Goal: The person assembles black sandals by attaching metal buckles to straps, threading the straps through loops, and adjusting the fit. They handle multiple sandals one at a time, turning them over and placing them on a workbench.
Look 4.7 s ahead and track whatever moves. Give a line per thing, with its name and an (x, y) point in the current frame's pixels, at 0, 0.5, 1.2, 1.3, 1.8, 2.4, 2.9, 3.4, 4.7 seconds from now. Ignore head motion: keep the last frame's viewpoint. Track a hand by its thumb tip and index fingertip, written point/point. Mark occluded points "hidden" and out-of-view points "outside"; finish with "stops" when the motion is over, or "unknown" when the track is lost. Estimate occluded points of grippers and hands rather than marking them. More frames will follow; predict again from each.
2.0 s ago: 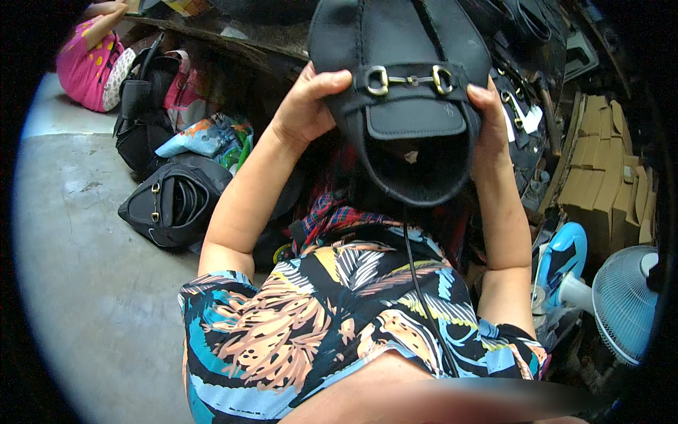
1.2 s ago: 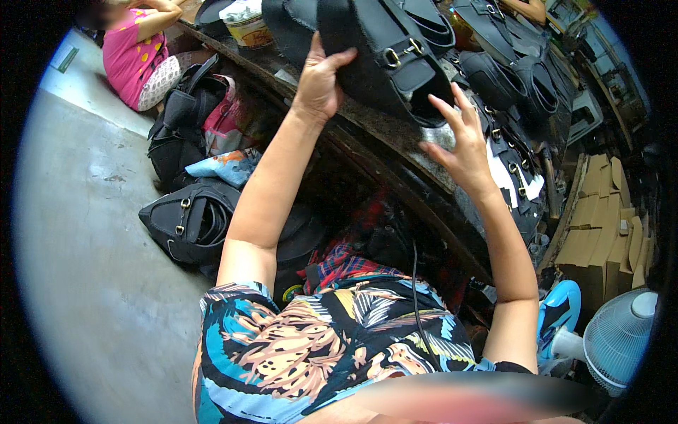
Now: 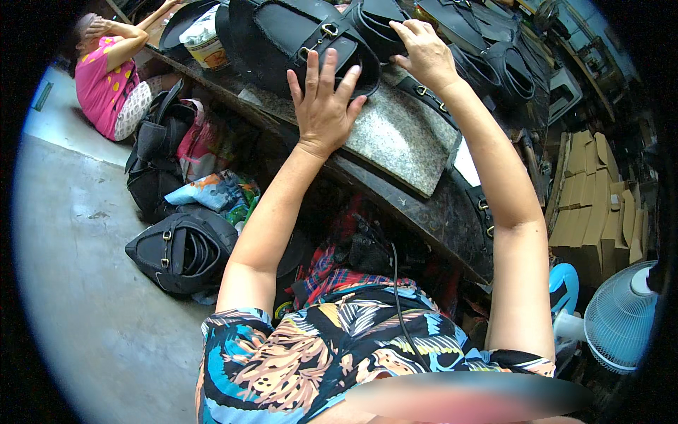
black shoe upper with gold buckle: (302, 45) (300, 43) (292, 17) (303, 13) (366, 20) (379, 48) stops
plain black shoe upper: (379, 23) (432, 10) (532, 145) (539, 151) (547, 160) (397, 137) (402, 131) (392, 119) (413, 143)
left hand: (362, 96)/(360, 70) (362, 98)/(352, 74) (332, 30)/(326, 12) (314, 0)/outside (383, 34)/(386, 27) (328, 100)/(324, 83) (356, 136)/(348, 118) (292, 89)/(319, 82) (359, 117)/(351, 91)
right hand: (395, 54)/(392, 22) (452, 19)/(453, 8) (557, 235)/(572, 199) (560, 244)/(578, 206) (562, 250)/(584, 222) (415, 222)/(418, 200) (414, 207)/(419, 178) (425, 204)/(433, 187) (486, 138)/(486, 126)

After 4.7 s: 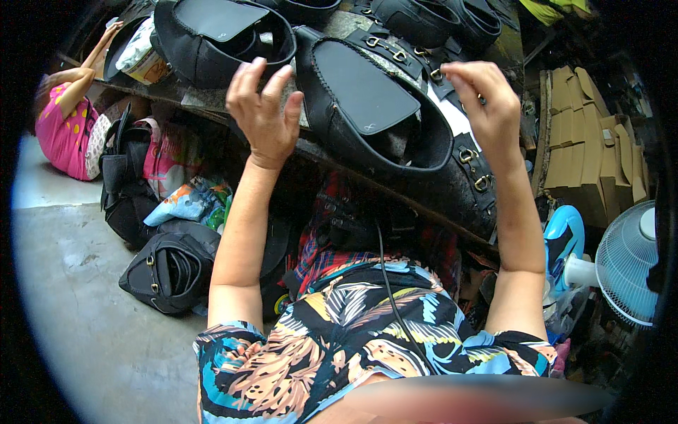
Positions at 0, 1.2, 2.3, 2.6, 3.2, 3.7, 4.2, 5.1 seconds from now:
black strap with gold buckle: (386, 50) (388, 48) (385, 53) (389, 59) (415, 34) (392, 101) (392, 125) (385, 188)
left hand: (301, 90)/(286, 64) (291, 82)/(291, 76) (288, 84)/(289, 79) (295, 83)/(293, 77) (277, 135)/(288, 124) (351, 111)/(348, 89) (364, 133)/(367, 124) (397, 152)/(402, 137)
right hand: (451, 81)/(448, 69) (398, 69)/(403, 48) (402, 64)/(411, 54) (403, 73)/(408, 61) (425, 53)/(423, 42) (411, 117)/(399, 97) (395, 131)/(392, 118) (504, 149)/(508, 146)

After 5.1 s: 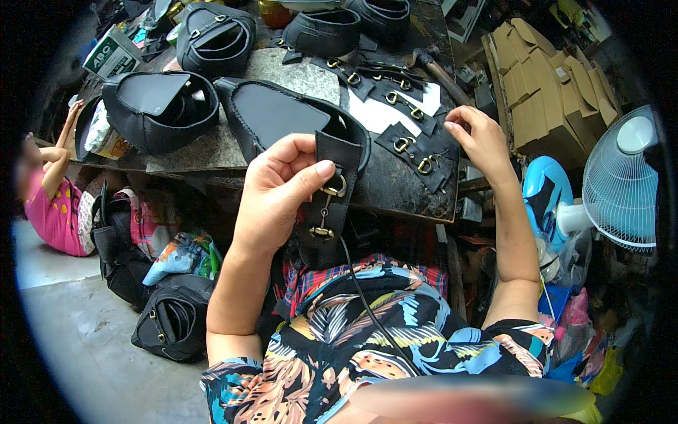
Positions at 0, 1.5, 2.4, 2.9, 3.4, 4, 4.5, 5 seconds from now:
plain black shoe upper: (284, 117) (284, 117) (326, 127) (339, 130) (339, 132) (294, 107) stops
black strap with gold buckle: (329, 201) (341, 168) (377, 120) (370, 125) (365, 120) (419, 160) (385, 196) (373, 177)
left hand: (323, 166)/(326, 150) (321, 186)/(306, 161) (285, 108)/(298, 98) (315, 103)/(322, 96) (306, 103)/(313, 94) (272, 122)/(255, 93) (384, 184)/(381, 164) (379, 147)/(373, 136)
right hand: (449, 126)/(452, 122) (350, 182)/(340, 160) (385, 118)/(375, 116) (354, 113)/(373, 123) (357, 108)/(369, 119) (424, 154)/(426, 143) (535, 187)/(537, 185) (556, 216)/(555, 225)

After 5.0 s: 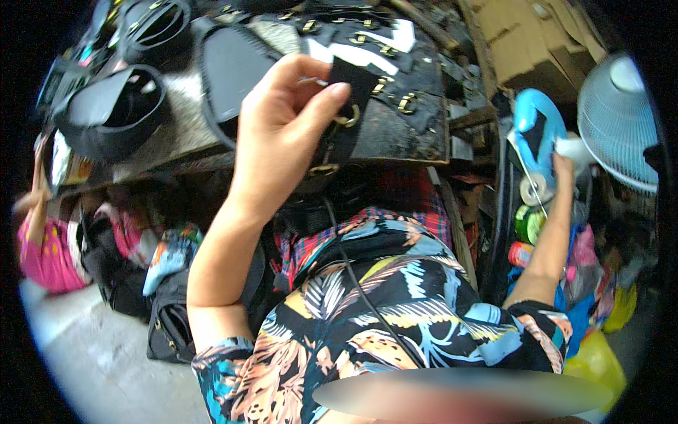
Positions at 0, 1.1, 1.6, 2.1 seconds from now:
black strap with gold buckle: (341, 125) (352, 86) (337, 130) (293, 114)
blue-handled scissors: hidden (434, 133) (448, 134) hidden
left hand: (341, 89)/(332, 79) (336, 113)/(338, 100) (333, 79)/(317, 80) (223, 89)/(237, 71)
right hand: (551, 151)/(551, 160) (441, 175)/(456, 140) (450, 151)/(467, 126) (546, 142)/(552, 153)

